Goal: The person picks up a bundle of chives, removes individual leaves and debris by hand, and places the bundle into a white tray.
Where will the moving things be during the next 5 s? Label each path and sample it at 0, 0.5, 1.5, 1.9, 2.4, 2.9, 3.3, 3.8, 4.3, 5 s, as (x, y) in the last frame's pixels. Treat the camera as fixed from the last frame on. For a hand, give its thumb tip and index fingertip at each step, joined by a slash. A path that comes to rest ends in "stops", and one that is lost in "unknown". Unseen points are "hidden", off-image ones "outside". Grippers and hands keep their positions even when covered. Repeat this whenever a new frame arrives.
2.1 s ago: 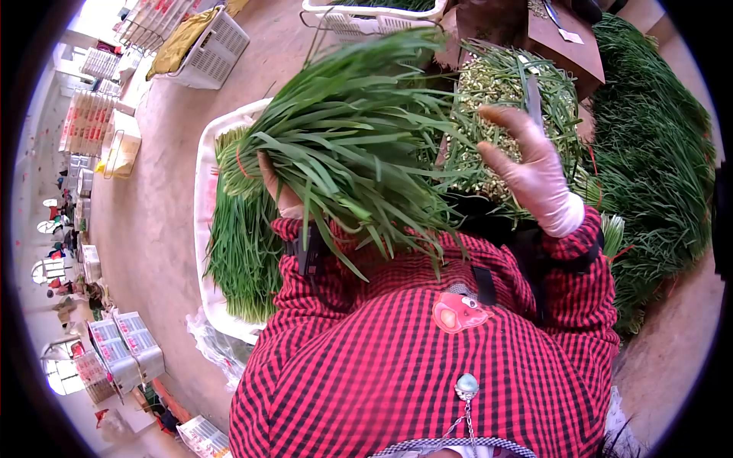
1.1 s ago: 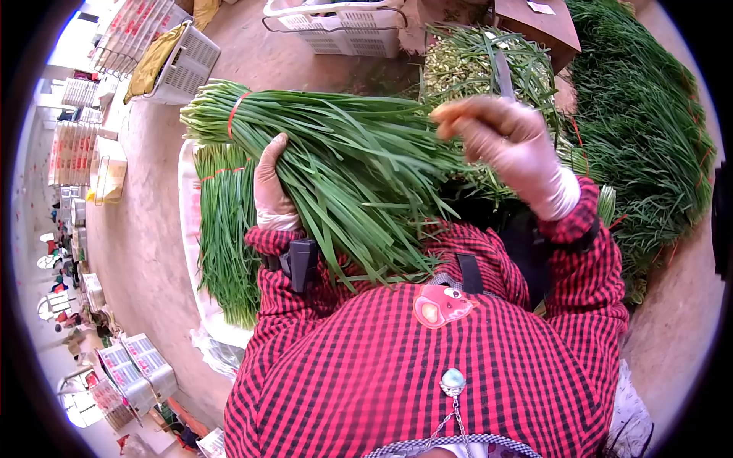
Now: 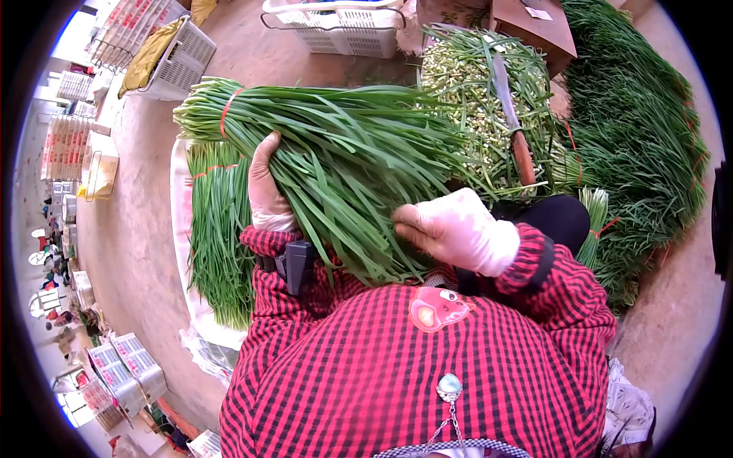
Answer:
chive bundle tied with red band: (326, 149) (276, 113) (327, 167) (312, 167) (320, 175) (308, 167) (317, 173) (314, 169) (315, 165) (308, 159)
left hand: (273, 135)/(285, 122) (250, 125)/(253, 104) (256, 163)/(273, 148) (263, 159)/(280, 142) (254, 167)/(267, 153) (256, 151)/(273, 136) (246, 162)/(256, 150) (253, 161)/(260, 148) (248, 162)/(259, 149) (250, 158)/(263, 143)
right hand: (401, 231)/(407, 222) (435, 177)/(454, 54) (475, 84)/(470, 66) (376, 163)/(350, 122) (477, 102)/(466, 99) (361, 207)/(342, 178) (470, 106)/(468, 91) (355, 216)/(372, 214) (378, 219)/(406, 210) (450, 153)/(463, 102)

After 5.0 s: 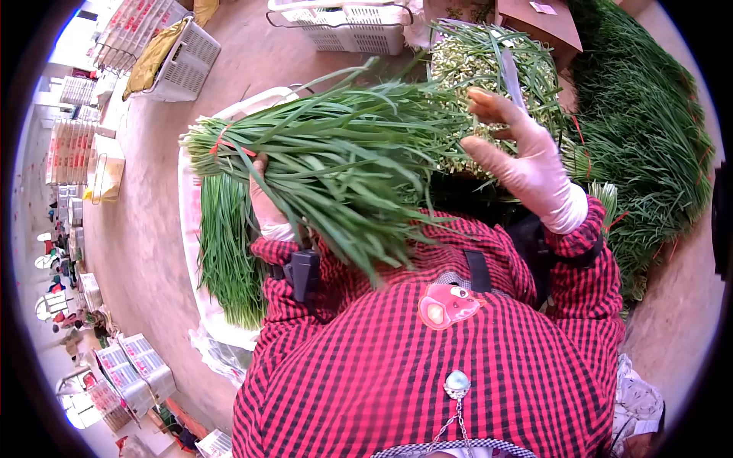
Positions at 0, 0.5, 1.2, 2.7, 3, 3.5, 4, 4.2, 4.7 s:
chive bundle tied with red band: (321, 155) (330, 45) (341, 152) (309, 146) (311, 143) (395, 104) (274, 128) (296, 153) (301, 139)
left hand: (261, 154)/(274, 139) (255, 151)/(238, 107) (277, 136)/(289, 126) (237, 169)/(249, 151) (247, 150)/(261, 139) (395, 171)/(364, 100) (201, 148)/(247, 83) (205, 166)/(255, 103) (223, 152)/(251, 113)
right hand: (467, 145)/(477, 95) (395, 59)/(368, 7) (470, 101)/(470, 87) (468, 114)/(457, 104) (509, 68)/(495, 54) (371, 59)/(362, 23) (278, 163)/(227, 60) (273, 147)/(261, 42) (291, 176)/(288, 118)

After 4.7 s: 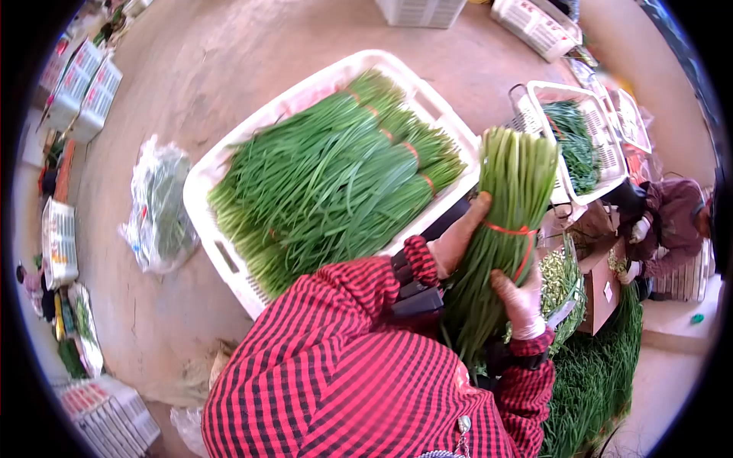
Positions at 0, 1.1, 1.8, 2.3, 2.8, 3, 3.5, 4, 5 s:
chive bundle tied with red band: (500, 246) (373, 228) (373, 217) stops
left hand: (489, 198)/(512, 195) (339, 273)/(346, 211) (357, 200)/(352, 191) (331, 189)/(331, 192) (324, 186)/(327, 190) (331, 196)/(332, 196) (344, 210)/(344, 209) (329, 187)/(331, 187) (385, 252)/(393, 215)
right hand: (492, 274)/(518, 233) (374, 303)/(385, 301) (403, 271)/(402, 266) (385, 246)/(378, 247) (348, 235)/(340, 227) (334, 230)/(334, 222) (331, 232)/(333, 230) (340, 230)/(336, 241) (505, 313)/(516, 303)

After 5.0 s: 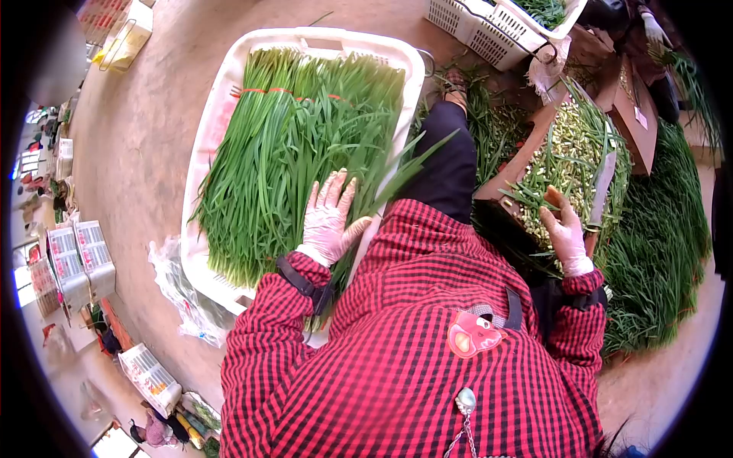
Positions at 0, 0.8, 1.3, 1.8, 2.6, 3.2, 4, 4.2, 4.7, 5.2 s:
chive bundle tied with red band: hidden (610, 355) (575, 330) (627, 359) (623, 236) (560, 190) (570, 192) (607, 220) (631, 277) (611, 282)
knife with wooden handle: (598, 212) (598, 212) (598, 212) (598, 212) (602, 211) (612, 262) (583, 192) (584, 211) (586, 216) (589, 221)
left hand: (370, 219)/(353, 178) (355, 195)/(355, 170) (465, 173)/(467, 145) (628, 247)/(621, 236) (597, 237)/(627, 208) (566, 224)/(582, 193) (565, 217)/(579, 192) (584, 227)/(606, 199) (550, 288)/(591, 268) (582, 192)/(596, 215)
right hand: (542, 210)/(550, 189) (614, 311)/(621, 304) (561, 334)/(572, 346) (608, 362)/(617, 356) (587, 244)/(587, 241) (595, 296)/(597, 292) (569, 230)/(570, 228) (571, 238)/(572, 236) (609, 273)/(597, 249) (608, 296)/(589, 270)

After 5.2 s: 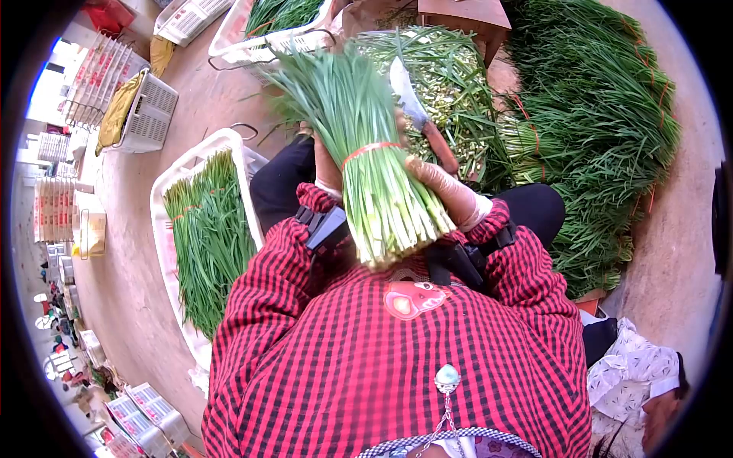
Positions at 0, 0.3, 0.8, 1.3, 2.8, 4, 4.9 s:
chive bundle tied with red band: (364, 149) (321, 127) (299, 135) (360, 88) (309, 140) (269, 145) (271, 149)
left hand: (320, 118)/(381, 112) (279, 120)/(310, 104) (255, 130)/(273, 114) (326, 107)/(334, 96) (270, 124)/(304, 110) (221, 150)/(243, 128) (221, 152)/(239, 131)
right hand: (414, 159)/(386, 158) (413, 218)/(407, 194) (408, 214)/(406, 208) (396, 77)/(403, 64) (387, 200)/(386, 174) (396, 179)/(389, 154) (415, 221)/(418, 222)

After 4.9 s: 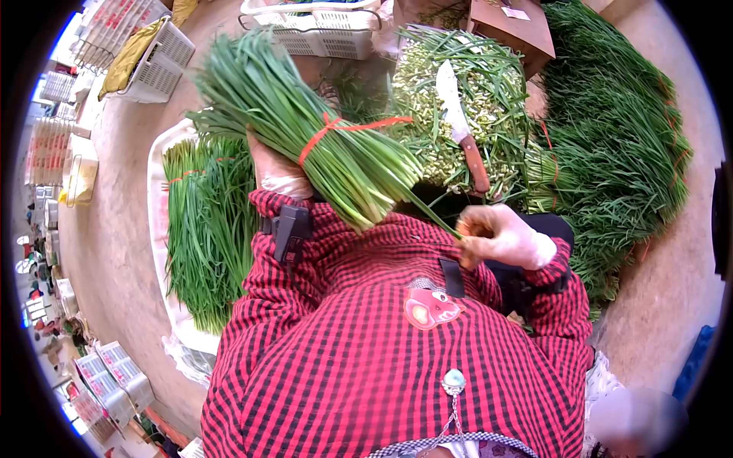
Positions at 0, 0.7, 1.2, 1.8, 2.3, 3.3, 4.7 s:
chive bundle tied with red band: (307, 128) (387, 92) (402, 114) (373, 102) (361, 116) (351, 115) (355, 109)
left hand: (249, 121)/(274, 101) (368, 107)/(368, 92) (355, 109)/(379, 107) (349, 101)/(366, 97) (323, 102)/(340, 98) (320, 102)/(336, 94) (308, 105)/(330, 92)
right hand: (462, 242)/(461, 242) (421, 82)/(421, 65) (472, 111)/(467, 112) (394, 116)/(407, 109) (402, 125)/(402, 122) (418, 128)/(424, 114) (447, 109)/(463, 87)

